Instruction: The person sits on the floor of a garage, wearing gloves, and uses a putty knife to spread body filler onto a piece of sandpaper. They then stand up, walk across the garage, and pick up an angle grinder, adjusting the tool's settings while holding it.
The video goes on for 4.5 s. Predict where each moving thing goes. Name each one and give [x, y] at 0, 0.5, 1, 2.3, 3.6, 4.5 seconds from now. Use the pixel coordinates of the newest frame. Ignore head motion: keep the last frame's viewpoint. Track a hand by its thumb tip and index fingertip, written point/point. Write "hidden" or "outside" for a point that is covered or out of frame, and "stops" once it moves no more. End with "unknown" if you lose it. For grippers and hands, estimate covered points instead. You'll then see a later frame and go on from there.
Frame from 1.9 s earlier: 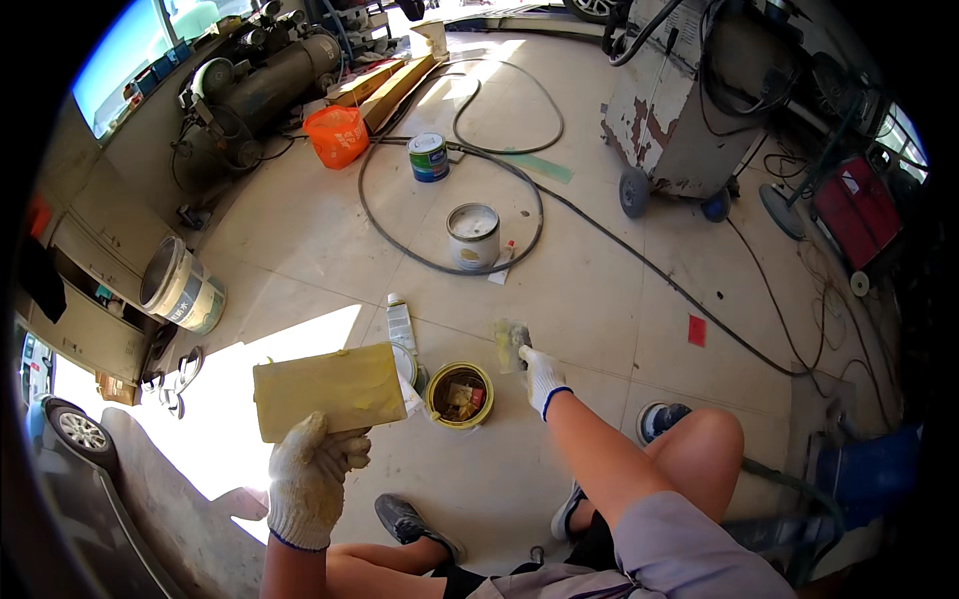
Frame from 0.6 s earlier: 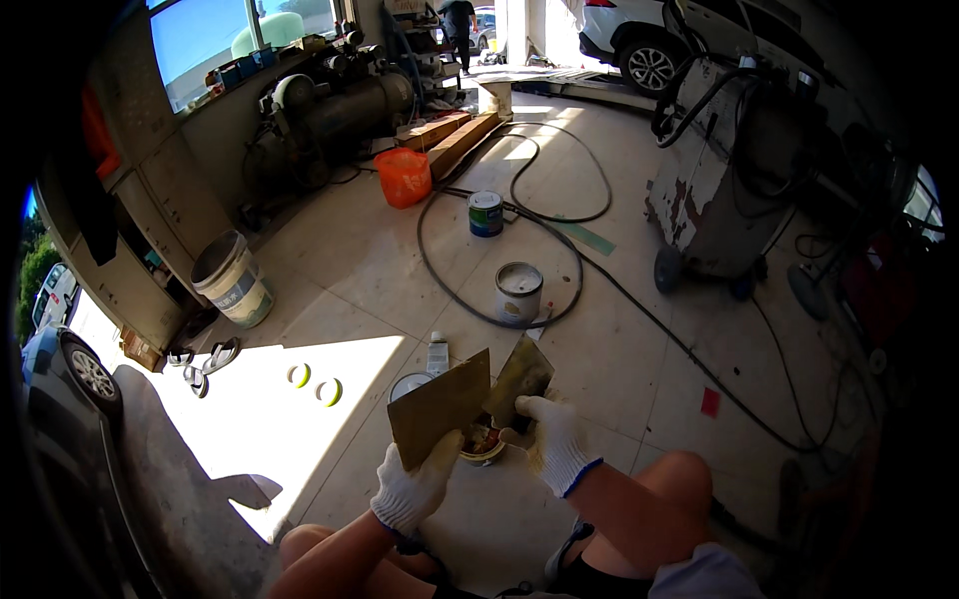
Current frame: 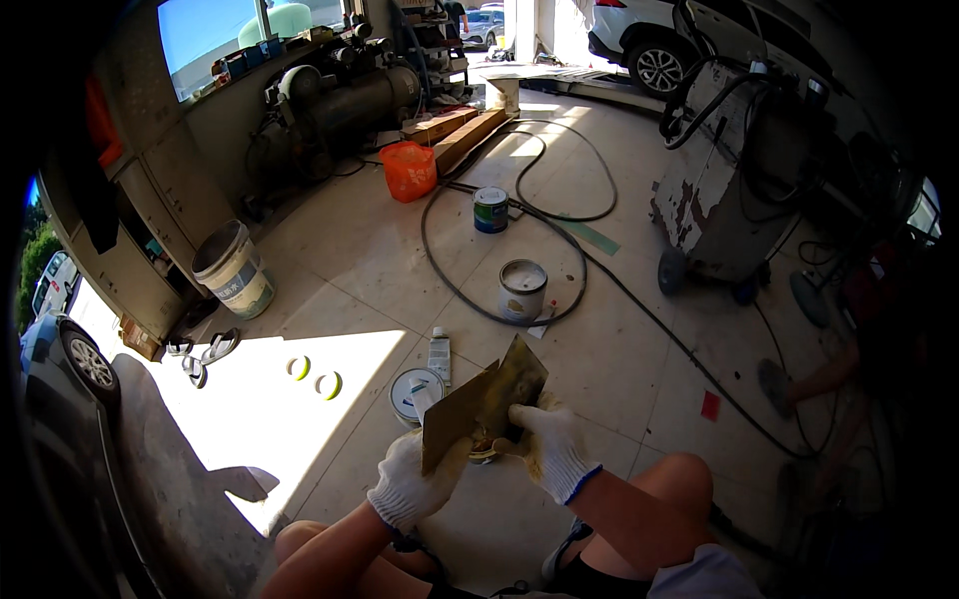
yellow rectangular filler spreader board: [458, 413] [467, 425] [459, 414] [444, 442] [447, 431] [476, 448]
dark metal putty scraper: [514, 386] [516, 387] [550, 364] [532, 419] [542, 421] [526, 413]
left hand: [468, 442]/[467, 437] [475, 452]/[469, 451] [462, 439]/[460, 438] [445, 451]/[449, 426] [430, 429]/[438, 414] [462, 461]/[481, 441]
right hand: [513, 408]/[505, 391] [513, 414]/[505, 395] [553, 385]/[543, 365] [541, 402]/[533, 401] [556, 411]/[543, 408] [539, 423]/[527, 405]

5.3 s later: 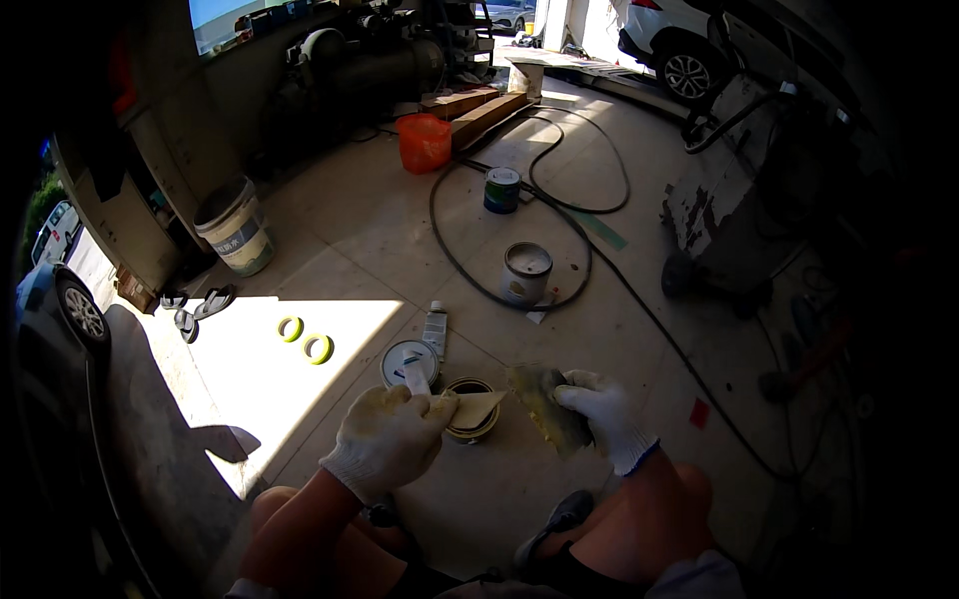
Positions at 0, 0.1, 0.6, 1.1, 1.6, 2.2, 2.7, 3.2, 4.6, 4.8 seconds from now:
yellow rectangular filler spreader board: [466, 409] [465, 417] [463, 410] [469, 440] [432, 393] [457, 398] [449, 414] [454, 410] [495, 431] [476, 417]
dark metal putty scraper: [550, 407] [545, 424] [540, 437] [555, 366] [559, 368] [503, 408] [501, 379] [485, 376] [532, 388] [529, 403]
left hand: [436, 425]/[446, 401] [438, 425]/[447, 406] [443, 435]/[441, 419] [447, 443]/[461, 427] [406, 389]/[427, 377] [426, 389]/[452, 367] [420, 408]/[442, 379] [424, 404]/[458, 397] [475, 416]/[485, 416] [448, 395]/[466, 391]
right hand: [557, 396]/[545, 388] [550, 412]/[539, 407] [550, 419]/[532, 410] [563, 376]/[553, 359] [556, 387]/[555, 364] [513, 434]/[491, 415] [513, 407]/[497, 375] [482, 409]/[477, 378] [544, 366]/[479, 383] [523, 393]/[472, 410]

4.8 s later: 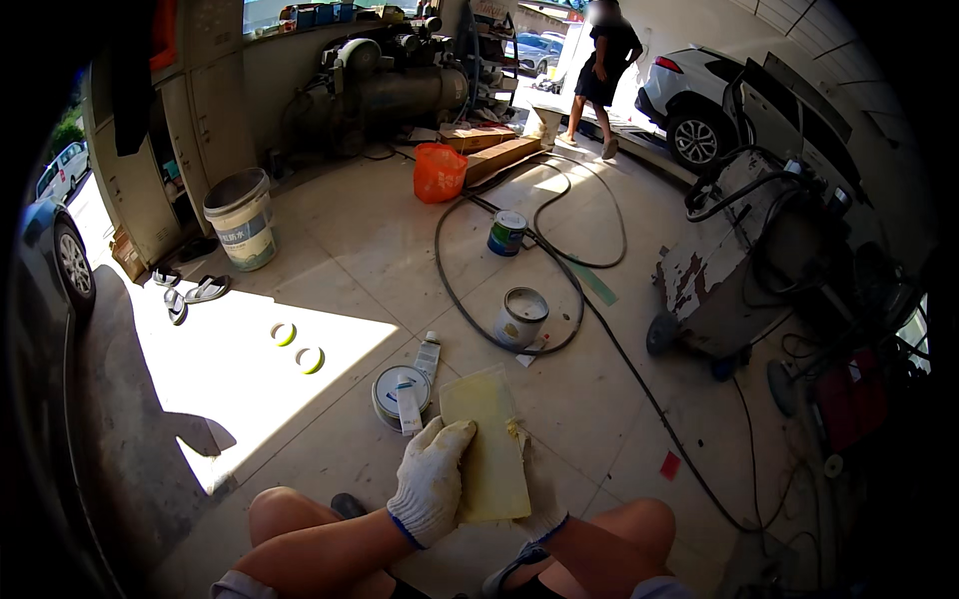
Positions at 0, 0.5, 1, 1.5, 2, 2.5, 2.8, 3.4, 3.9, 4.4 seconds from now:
yellow rectangular filler spreader board: [485, 446] [469, 449] [483, 447] [437, 401] [470, 426] [449, 414] [458, 421] [486, 437] [489, 425] [477, 432]
dark metal putty scraper: [531, 438] [520, 470] [543, 431] [498, 454] [498, 435] [498, 414] [527, 402] [515, 402] hidden hidden
left hand: [463, 423]/[477, 421] [462, 418]/[473, 416] [472, 424]/[482, 424] [417, 384]/[435, 381] [447, 408]/[462, 411] [422, 393]/[439, 392] [433, 400]/[448, 402] [465, 426]/[470, 422] [463, 408]/[474, 400] [453, 416]/[464, 413]
right hand: [528, 428]/[475, 439] [510, 430]/[491, 463] [563, 396]/[522, 408] [509, 427]/[496, 425] [505, 435]/[501, 400] [514, 432]/[511, 396] [518, 428]/[532, 394] [479, 444]/[517, 392] [474, 452]/[494, 412] [504, 447]/[513, 414]

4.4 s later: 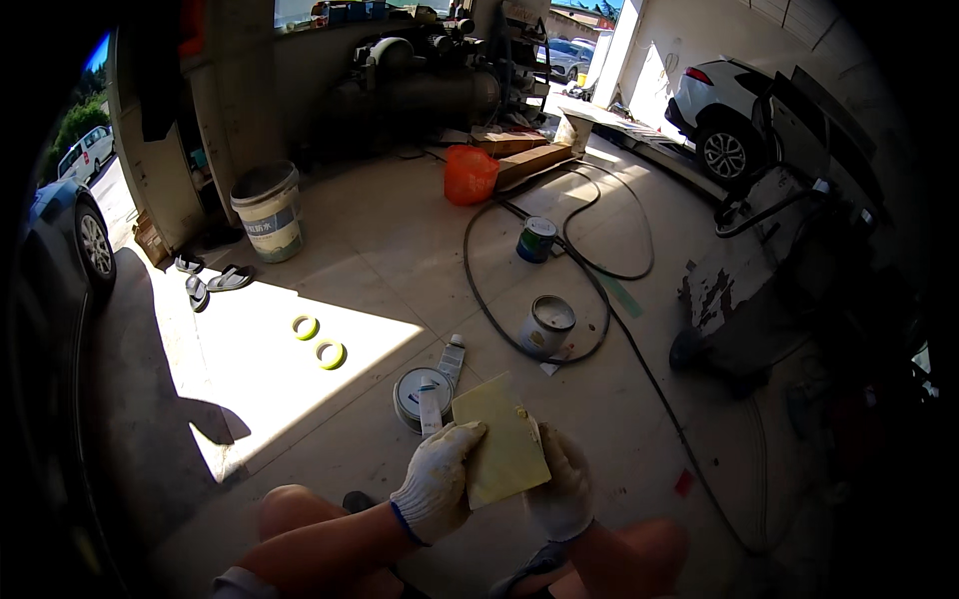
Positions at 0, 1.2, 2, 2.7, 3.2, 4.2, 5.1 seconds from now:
yellow rectangular filler spreader board: [499, 442] [489, 427] [495, 433] [480, 402] [462, 431] [470, 399] [499, 447]
dark metal putty scraper: hidden [550, 422] [512, 417] [527, 420] [530, 436] [546, 435] [555, 427]
left hand: [475, 425]/[486, 422] [492, 461]/[496, 425] [494, 452]/[488, 448] [465, 413]/[466, 407] [455, 412]/[461, 419] [458, 420]/[464, 403] [493, 459]/[489, 456]
right hand: [525, 458]/[537, 426] [556, 435]/[541, 421] [504, 435]/[503, 432] [537, 426]/[532, 415] [544, 417]/[532, 417] [564, 429]/[552, 430] [566, 430]/[560, 415]

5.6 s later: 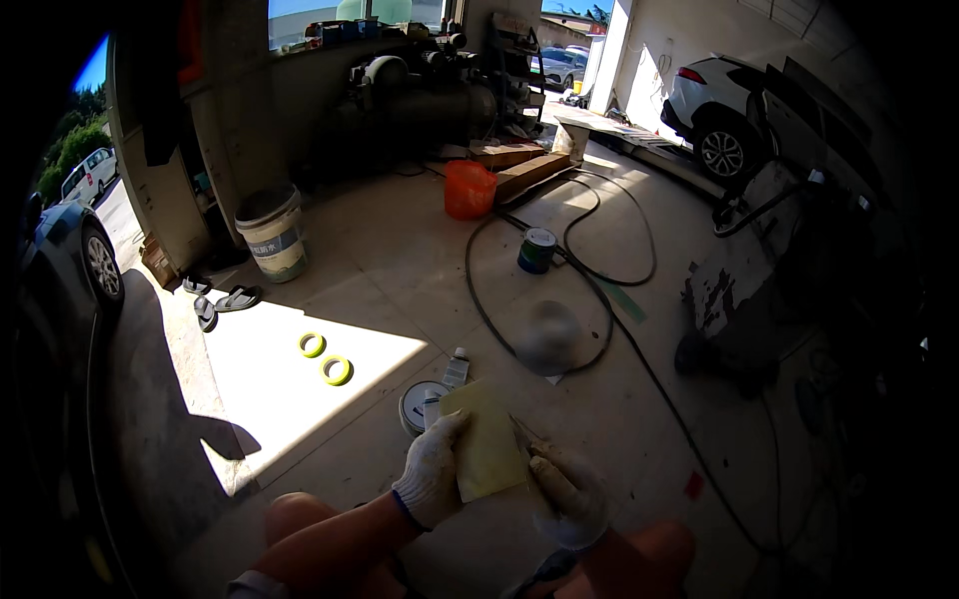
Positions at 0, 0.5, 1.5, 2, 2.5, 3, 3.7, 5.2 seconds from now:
yellow rectangular filler spreader board: [485, 440] [486, 431] [521, 452] [497, 448] [464, 413] [498, 451] [501, 459] [445, 417]
dark metal putty scraper: [526, 440] [577, 430] [551, 425] [538, 423] [586, 410] [556, 428] [552, 426] [531, 429]
left hand: [463, 413]/[486, 420] [457, 403]/[483, 407] [496, 426]/[512, 429] [475, 422]/[493, 426] [465, 440]/[456, 419] [503, 472]/[513, 430] [506, 475]/[502, 450] [438, 424]/[441, 408]
right hand: [528, 482]/[528, 461] [581, 443]/[574, 428] [518, 452]/[544, 413] [527, 447]/[537, 405] [595, 425]/[584, 420] [567, 437]/[553, 421] [565, 436]/[552, 422] [536, 446]/[532, 438]

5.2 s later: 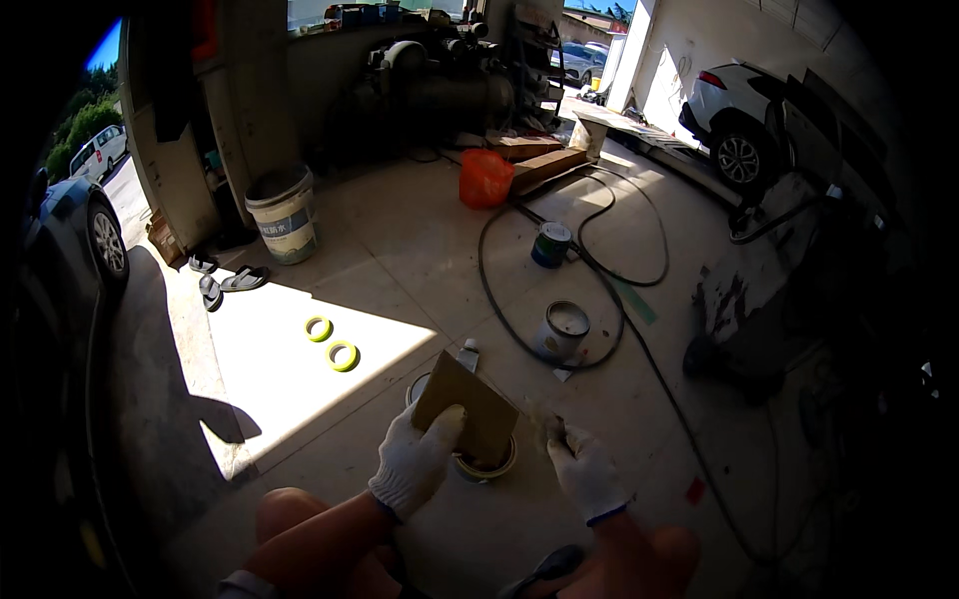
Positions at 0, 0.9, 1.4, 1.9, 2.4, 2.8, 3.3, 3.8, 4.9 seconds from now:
yellow rectangular filler spreader board: [466, 410] [475, 439] [492, 449] [553, 463] [487, 434] [479, 449] [381, 516] [339, 528] [385, 541]
dark metal putty scraper: [548, 425] [517, 461] [563, 437] hidden hidden hidden hidden hidden hidden
left hand: [460, 417]/[462, 400] [469, 456]/[460, 459] [469, 451]/[467, 450] [535, 442]/[548, 435] [436, 388]/[465, 389] [430, 413]/[455, 412] [328, 490]/[356, 477] [298, 516]/[325, 499] [331, 527]/[349, 498]
right hand: [553, 443]/[549, 435] [534, 481]/[527, 458] [563, 446]/[559, 426] [565, 427]/[537, 429] [531, 438]/[545, 406] [485, 443]/[495, 405] [427, 477]/[417, 442] [374, 501]/[354, 468] [371, 511]/[358, 512]

